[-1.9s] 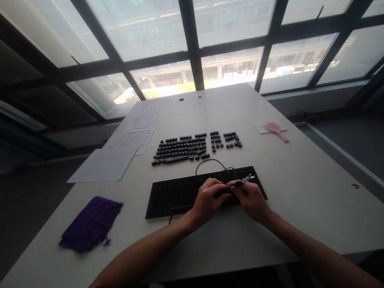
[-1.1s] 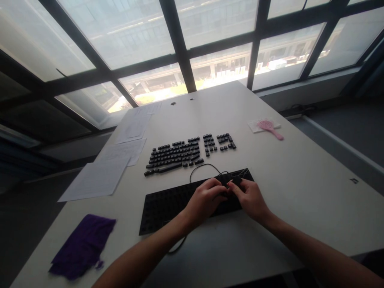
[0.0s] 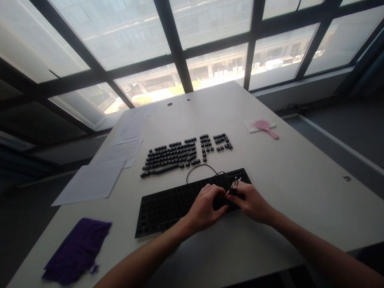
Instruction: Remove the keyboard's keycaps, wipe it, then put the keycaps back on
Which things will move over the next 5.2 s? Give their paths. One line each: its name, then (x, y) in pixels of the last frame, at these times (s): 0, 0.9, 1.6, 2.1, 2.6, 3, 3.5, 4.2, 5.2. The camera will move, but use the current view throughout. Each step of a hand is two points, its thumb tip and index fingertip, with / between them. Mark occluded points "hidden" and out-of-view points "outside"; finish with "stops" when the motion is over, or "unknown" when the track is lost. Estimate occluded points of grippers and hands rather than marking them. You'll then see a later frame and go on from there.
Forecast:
wire keycap puller with black handle: (235, 188) (235, 190) (237, 185) (244, 178) (248, 175) (236, 189) (234, 203) (240, 191) (252, 177)
small black keycap: hidden hidden (228, 194) (209, 159) (205, 158) stops
small black keycap: hidden hidden hidden hidden hidden hidden hidden (231, 196) (214, 157)
left hand: (228, 208)/(227, 199) (230, 209)/(228, 202) (230, 205)/(232, 204) (212, 158)/(213, 157) (210, 160)/(208, 155) (222, 191)/(226, 192) (235, 214)/(230, 208) (235, 206)/(232, 200) (215, 158)/(214, 154)
right hand: (228, 195)/(227, 200) (227, 197)/(226, 201) (229, 191)/(229, 198) (235, 182)/(233, 188) (240, 179)/(237, 184) (231, 197)/(231, 202) (233, 205)/(232, 213) (233, 197)/(230, 199) (243, 182)/(241, 187)

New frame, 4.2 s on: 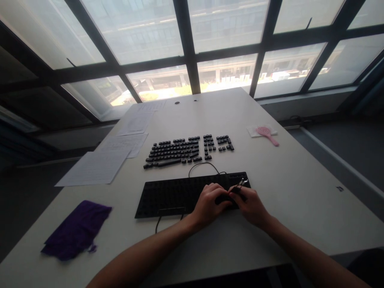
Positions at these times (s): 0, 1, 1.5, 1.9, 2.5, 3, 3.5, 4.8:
wire keycap puller with black handle: (238, 188) (251, 177) (251, 181) (252, 177) (249, 180) (254, 179) (257, 185) (264, 191)
small black keycap: (229, 193) (215, 157) stops
wide black keycap: hidden hidden hidden hidden (241, 194) (223, 153) stops
left hand: (231, 203)/(229, 196) (216, 158)/(216, 154) (223, 170)/(226, 167) (243, 207)/(242, 204) (243, 200)/(242, 195) (226, 156)/(226, 152) (249, 203)/(246, 190) (249, 198)/(252, 195)
right hand: (230, 193)/(228, 195) (242, 180)/(239, 185) (244, 186)/(243, 191) (245, 180)/(242, 184) (243, 182)/(242, 187) (246, 181)/(243, 185) (251, 190)/(250, 196) (253, 192)/(248, 192)

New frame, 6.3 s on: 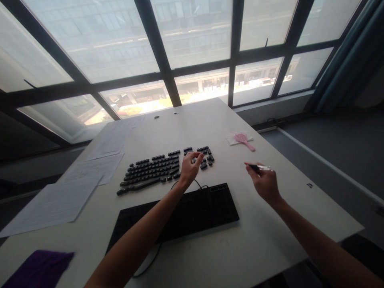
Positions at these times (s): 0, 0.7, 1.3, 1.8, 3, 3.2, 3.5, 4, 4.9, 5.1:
purple cloth: (40, 270) (40, 270) (40, 270) (40, 270) (40, 270) outside outside (96, 250) (115, 254) (111, 255)
wire keycap puller with black handle: (257, 168) (233, 147) (232, 151) stops
left hand: (204, 154)/(204, 155) (145, 181)/(163, 173) (109, 226)/(125, 203) (88, 282)/(79, 248) (33, 286)/(37, 278) (50, 273)/(25, 271) (53, 279)/(64, 260) (112, 242)/(117, 216) (123, 283)/(109, 231) (115, 280)/(105, 237)
right hand: (247, 167)/(243, 163) (237, 145)/(232, 146) (208, 177)/(201, 173) (178, 212)/(172, 211) (181, 224)/(171, 216) (179, 220)/(171, 209) (174, 222)/(166, 215) (103, 259)/(95, 236) (118, 249)/(119, 244) (130, 240)/(124, 242)

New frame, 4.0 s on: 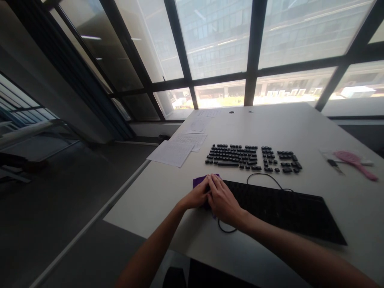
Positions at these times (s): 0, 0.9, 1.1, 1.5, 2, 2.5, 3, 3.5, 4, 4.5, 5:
purple cloth: (204, 187) (211, 197) (210, 196) (214, 195) (254, 188) (228, 193) (305, 194) (211, 198) (316, 201) (274, 191) outside
left hand: (212, 188)/(214, 173) (212, 220)/(210, 180) (209, 214)/(208, 182) (211, 218)/(209, 183) (212, 219)/(214, 182) (211, 213)/(212, 180) (211, 215)/(211, 181) (206, 205)/(207, 181) (209, 212)/(208, 181) (210, 213)/(208, 181) (213, 211)/(211, 180)
right hand: (210, 195)/(207, 178) (215, 195)/(214, 192) (222, 194)/(217, 193) (216, 197)/(212, 192) (265, 191)/(260, 184) (238, 207)/(229, 200) (311, 208)/(305, 193) (205, 219)/(201, 211) (335, 219)/(322, 207) (286, 209)/(273, 197) outside

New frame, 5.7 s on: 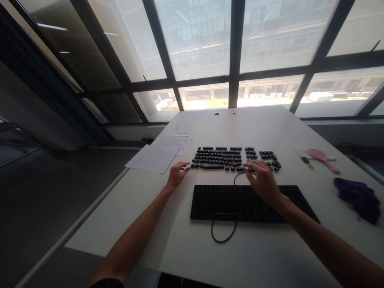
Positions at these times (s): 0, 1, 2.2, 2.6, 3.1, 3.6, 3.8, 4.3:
long black spacebar keycap: (214, 166) (214, 166) (214, 166) (214, 166) (214, 166) (214, 166) (209, 165) (216, 182)
black modifier keycap: (191, 166) (194, 211) (198, 213) (197, 214) (198, 215) (195, 213) stops
left hand: (191, 167)/(190, 164) (190, 215)/(193, 211) (192, 216)/(196, 215) (193, 216)/(196, 215) (191, 217)/(198, 216) (197, 170)/(200, 167) (201, 167)/(204, 164) (202, 191)/(203, 186)
right hand: (247, 170)/(242, 167) (201, 212)/(198, 210) (201, 214)/(199, 214) (199, 216)/(197, 220) (200, 217)/(199, 224) (212, 172)/(210, 171) (214, 168)/(213, 168) (219, 184)/(216, 183)

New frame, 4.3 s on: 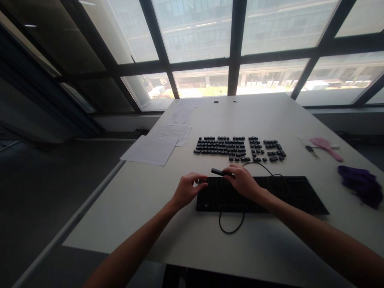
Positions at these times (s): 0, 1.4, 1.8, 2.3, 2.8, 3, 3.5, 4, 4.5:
long black spacebar keycap: (221, 173) (225, 204) (229, 205) (230, 207) (233, 206) (233, 206) (232, 203) (232, 203) hidden
black modifier keycap: (232, 159) (232, 159) (232, 159) (232, 159) (232, 159) (232, 159) (232, 159) (231, 158) (259, 206)
left hand: (207, 183)/(208, 178) (214, 207)/(219, 201) (222, 207)/(226, 202) (221, 210)/(226, 207) (218, 212)/(224, 206) (218, 211)/(225, 208) (226, 163)/(228, 161) (231, 159)/(233, 159) (258, 209)/(259, 205)
right hand: (224, 175)/(221, 174) (236, 205)/(233, 204) (237, 206)/(233, 206) (245, 210)/(236, 207) (252, 216)/(243, 206) (253, 214)/(243, 207) (243, 163)/(240, 161) (238, 160)/(237, 161) (265, 208)/(262, 206)

